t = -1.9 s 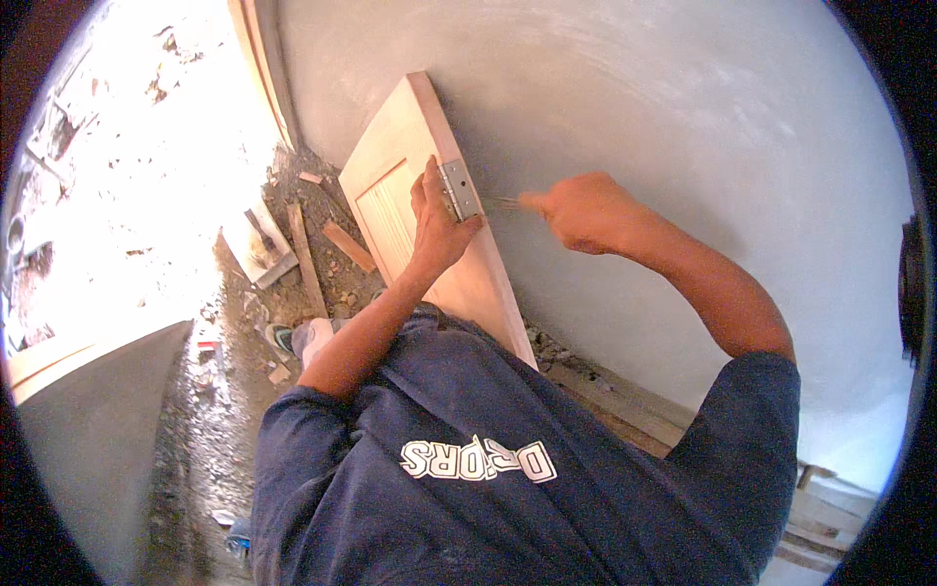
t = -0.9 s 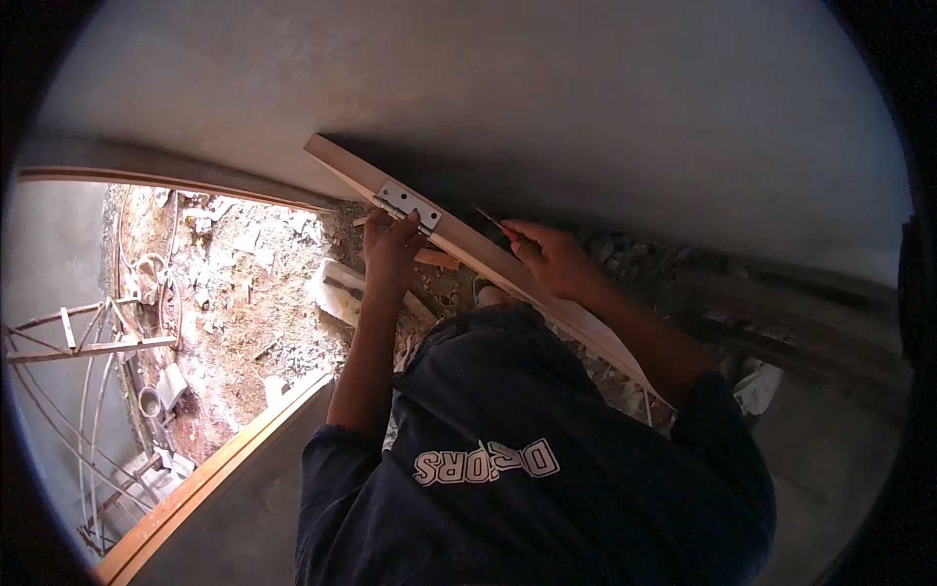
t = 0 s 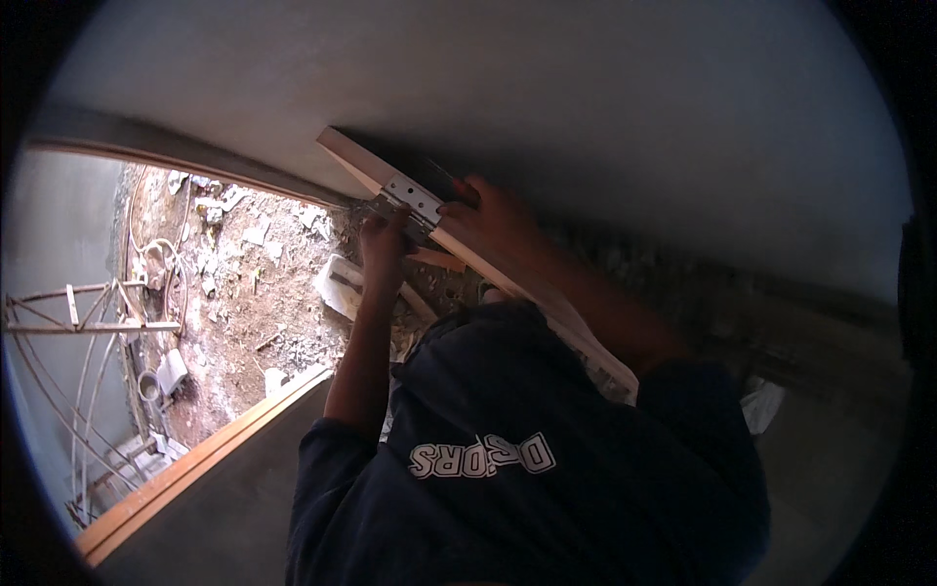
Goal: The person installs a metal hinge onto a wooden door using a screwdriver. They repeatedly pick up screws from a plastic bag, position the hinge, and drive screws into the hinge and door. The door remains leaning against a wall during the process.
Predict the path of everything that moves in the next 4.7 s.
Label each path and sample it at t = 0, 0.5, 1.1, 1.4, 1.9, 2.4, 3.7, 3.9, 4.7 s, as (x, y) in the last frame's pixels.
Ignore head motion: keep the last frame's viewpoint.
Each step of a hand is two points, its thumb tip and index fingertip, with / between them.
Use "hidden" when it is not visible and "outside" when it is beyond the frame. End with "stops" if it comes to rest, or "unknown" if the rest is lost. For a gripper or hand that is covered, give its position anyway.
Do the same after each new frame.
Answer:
red-handled screwdriver: (460, 185) (466, 181) (467, 182) (467, 181) (470, 184) (474, 185) (477, 187) (476, 184) (483, 175)
left hand: (404, 209)/(406, 212) (409, 206)/(413, 208) (404, 211)/(411, 212) (410, 207)/(410, 211) (416, 203)/(409, 212) (418, 202)/(409, 212) (430, 190)/(396, 199) (429, 186)/(397, 199) (399, 209)/(403, 201)
right hand: (447, 213)/(462, 193) (441, 207)/(468, 192) (448, 207)/(470, 193) (448, 207)/(467, 192) (453, 205)/(466, 196) (459, 206)/(469, 197) (459, 209)/(477, 197) (458, 208)/(475, 195) (474, 187)/(473, 191)

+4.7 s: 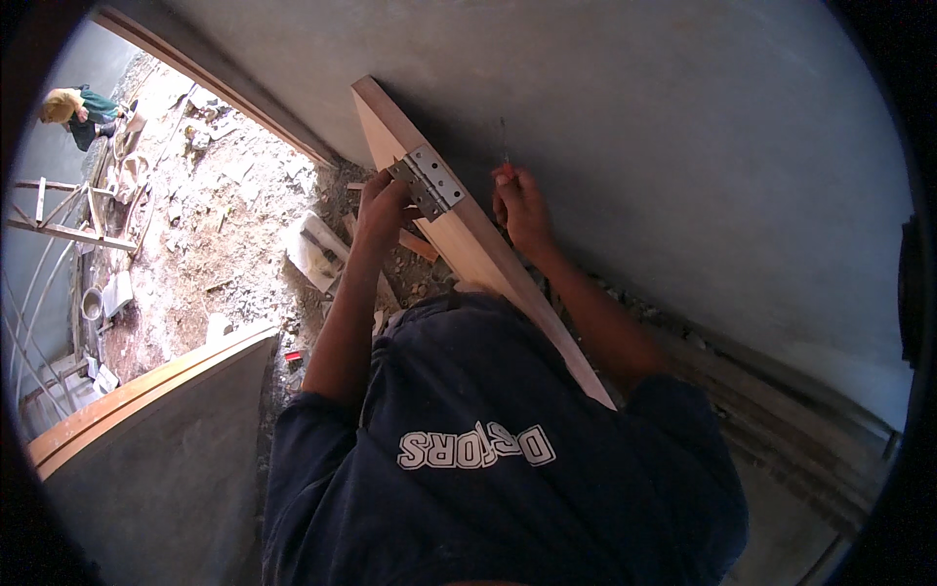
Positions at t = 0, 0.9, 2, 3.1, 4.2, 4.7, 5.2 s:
red-handled screwdriver: (505, 171) (501, 179) (525, 173) (532, 177) (506, 187) (470, 217) (381, 255)
brass screw: (395, 161) hidden (467, 192) hidden hidden hidden hidden
left hand: (412, 180)/(415, 174) (466, 224)/(458, 191) (527, 211)/(504, 157) (546, 182)/(530, 160) (458, 193)/(419, 169) (440, 185)/(426, 179) (344, 231)/(375, 226)
right hand: (494, 181)/(490, 184) (496, 197)/(506, 181) (529, 180)/(532, 175) (534, 188)/(537, 174) (521, 200)/(504, 177) (492, 234)/(475, 211) (391, 266)/(378, 246)

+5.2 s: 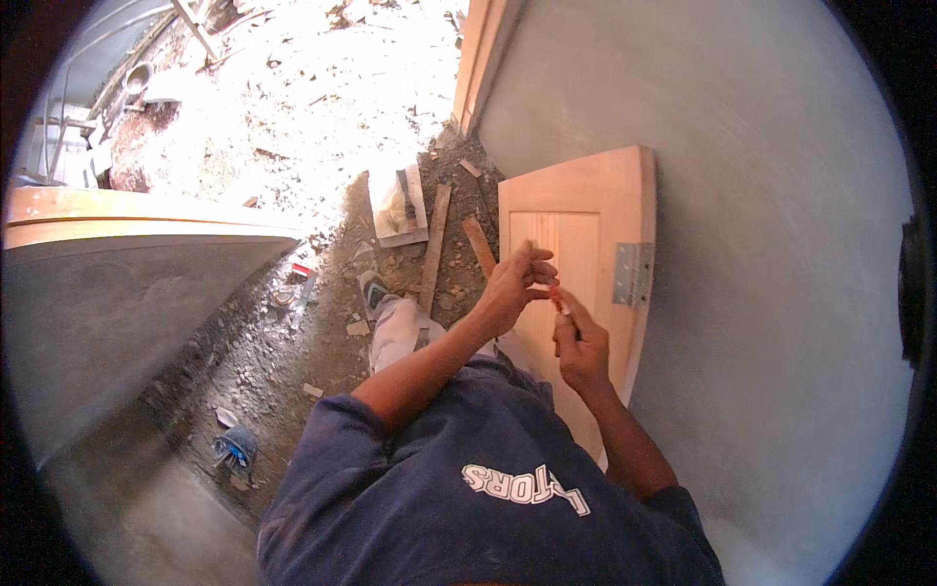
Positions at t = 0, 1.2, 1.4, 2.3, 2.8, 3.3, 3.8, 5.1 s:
red-handled screwdriver: (556, 297) (368, 259) (378, 249) (380, 238) stops
left hand: (532, 247)/(548, 258) (365, 242)/(371, 248) (375, 230)/(380, 235) (378, 215)/(382, 220) stops
right hand: (561, 316)/(557, 287) (406, 209)/(407, 209) (401, 212)/(403, 213) (390, 207)/(394, 217) (392, 211)/(398, 214) stops

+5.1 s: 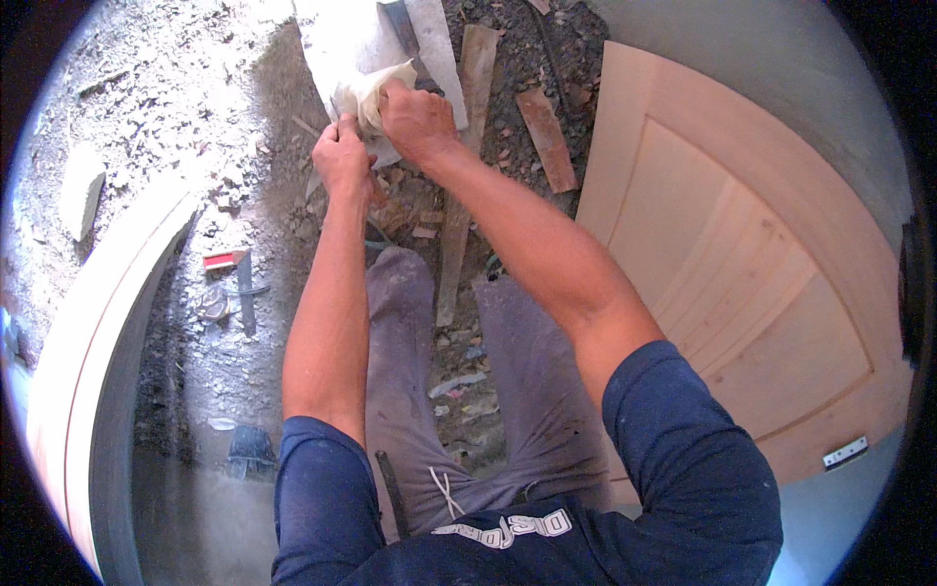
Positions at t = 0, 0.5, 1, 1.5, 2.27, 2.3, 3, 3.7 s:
red-handled screwdriver: (362, 161) (334, 184) (488, 470) outside (742, 571) (742, 571) (795, 521) (834, 469)
plastic bag of screws: (372, 95) (394, 95) stops
left hand: (346, 114)/(359, 122) (311, 142)/(325, 144) (457, 414)/(478, 383) outside/(746, 567) (798, 549)/(814, 523) (798, 546)/(815, 522) (842, 510)/(835, 496) (838, 506)/(842, 482)
right hand: (380, 102)/(393, 100) (430, 74)/(437, 90) unknown

